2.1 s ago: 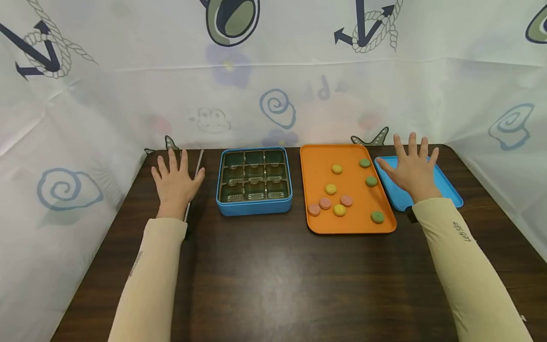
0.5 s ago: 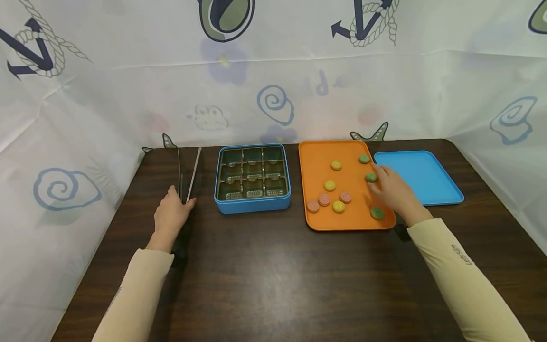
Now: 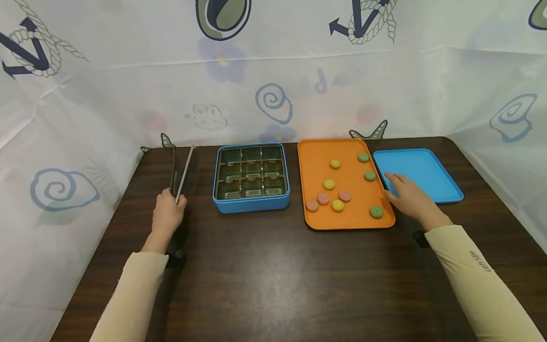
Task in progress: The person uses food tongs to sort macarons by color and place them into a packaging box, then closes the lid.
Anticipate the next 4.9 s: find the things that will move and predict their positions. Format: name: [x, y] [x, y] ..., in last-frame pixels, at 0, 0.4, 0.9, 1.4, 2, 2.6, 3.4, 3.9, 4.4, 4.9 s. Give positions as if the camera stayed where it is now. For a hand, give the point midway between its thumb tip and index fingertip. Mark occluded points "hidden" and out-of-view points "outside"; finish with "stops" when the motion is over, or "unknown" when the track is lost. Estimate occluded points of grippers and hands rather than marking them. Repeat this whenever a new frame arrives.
metal food tongs: [180, 174] [184, 167] [218, 153] [260, 153] [300, 162] [316, 158] [323, 161] stops
left hand: [169, 192] [170, 185] [201, 171] [236, 172] [277, 174] [292, 168] [301, 171] [303, 175] stops
right hand: [375, 182] [376, 192] stops

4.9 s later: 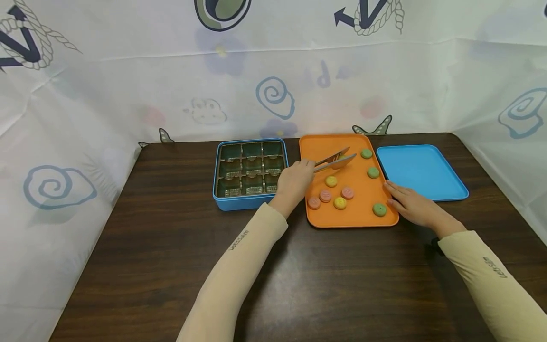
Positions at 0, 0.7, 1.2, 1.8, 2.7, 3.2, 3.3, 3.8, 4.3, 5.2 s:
metal food tongs: [330, 161] [325, 153] [282, 151] [222, 150] [211, 160] [212, 159] [212, 159] [233, 152] [277, 158] [317, 181]
yellow macaron: hidden [341, 145] [301, 139] [239, 136] [227, 150] hidden hidden hidden [232, 159] [232, 159]
left hand: [306, 173] [298, 164] [254, 164] [197, 164] [188, 174] [187, 173] [188, 173] [208, 166] [251, 168] [292, 186]

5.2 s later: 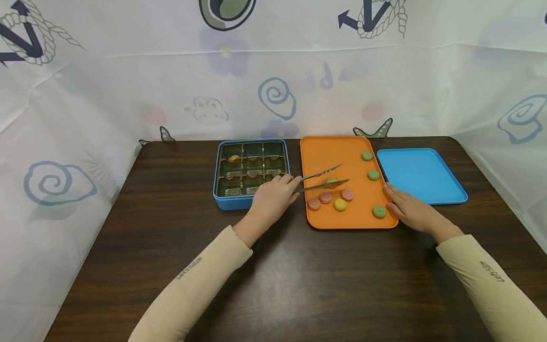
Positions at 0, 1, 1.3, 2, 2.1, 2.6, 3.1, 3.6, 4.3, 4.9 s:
metal food tongs: [318, 181] [322, 183] [322, 182] [321, 178] [320, 175] [292, 157] [231, 158] [211, 171] [216, 169] [256, 172]
yellow macaron: [331, 181] [331, 181] [331, 181] [331, 176] [329, 173] [303, 153] [245, 148] [226, 162] [234, 173] [234, 173]
left hand: [293, 186] [297, 189] [297, 189] [295, 184] [293, 182] [264, 169] [203, 174] [184, 187] [192, 184] [230, 186]

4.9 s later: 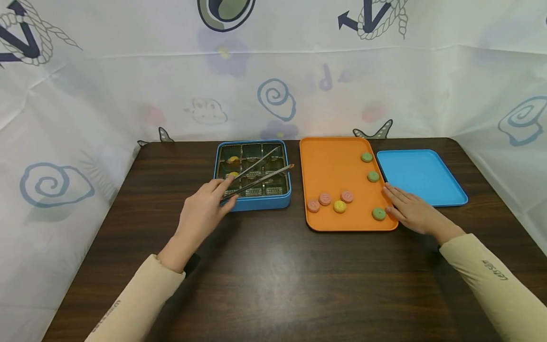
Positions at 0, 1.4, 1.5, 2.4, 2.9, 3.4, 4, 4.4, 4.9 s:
metal food tongs: [256, 174] [304, 205] [304, 205] [304, 203] [303, 200] [291, 181] [254, 152] [240, 152] [240, 153]
pink macaron: [314, 205] [314, 205] [314, 205] [313, 203] [313, 200] [303, 179] [266, 146] [252, 146] [254, 158]
left hand: [229, 188] [274, 211] [275, 210] [274, 210] [273, 207] [259, 192] [226, 167] [215, 165] [215, 165]

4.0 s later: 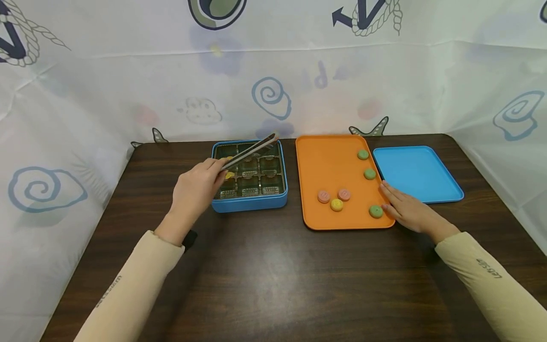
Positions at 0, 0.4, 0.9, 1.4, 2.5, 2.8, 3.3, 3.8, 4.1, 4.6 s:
metal food tongs: [250, 152] [236, 152] [235, 153] [254, 156] [308, 193] [310, 196] [313, 196] [314, 199] [313, 199] [311, 195]
pink macaron: [262, 145] [248, 146] [250, 158] stops
left hand: [221, 168] [210, 165] [210, 166] [228, 168] [277, 201] [281, 203] [284, 204] [286, 206] [285, 206] [281, 203]

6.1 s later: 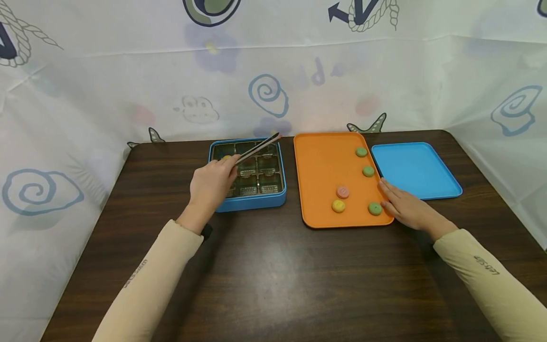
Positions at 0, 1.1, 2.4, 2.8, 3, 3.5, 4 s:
metal food tongs: [256, 149] [264, 153] [320, 192] [325, 192] stops
pink macaron: [268, 142] hidden [267, 155] stops
left hand: [232, 163] [240, 164] [291, 198] [297, 197] stops

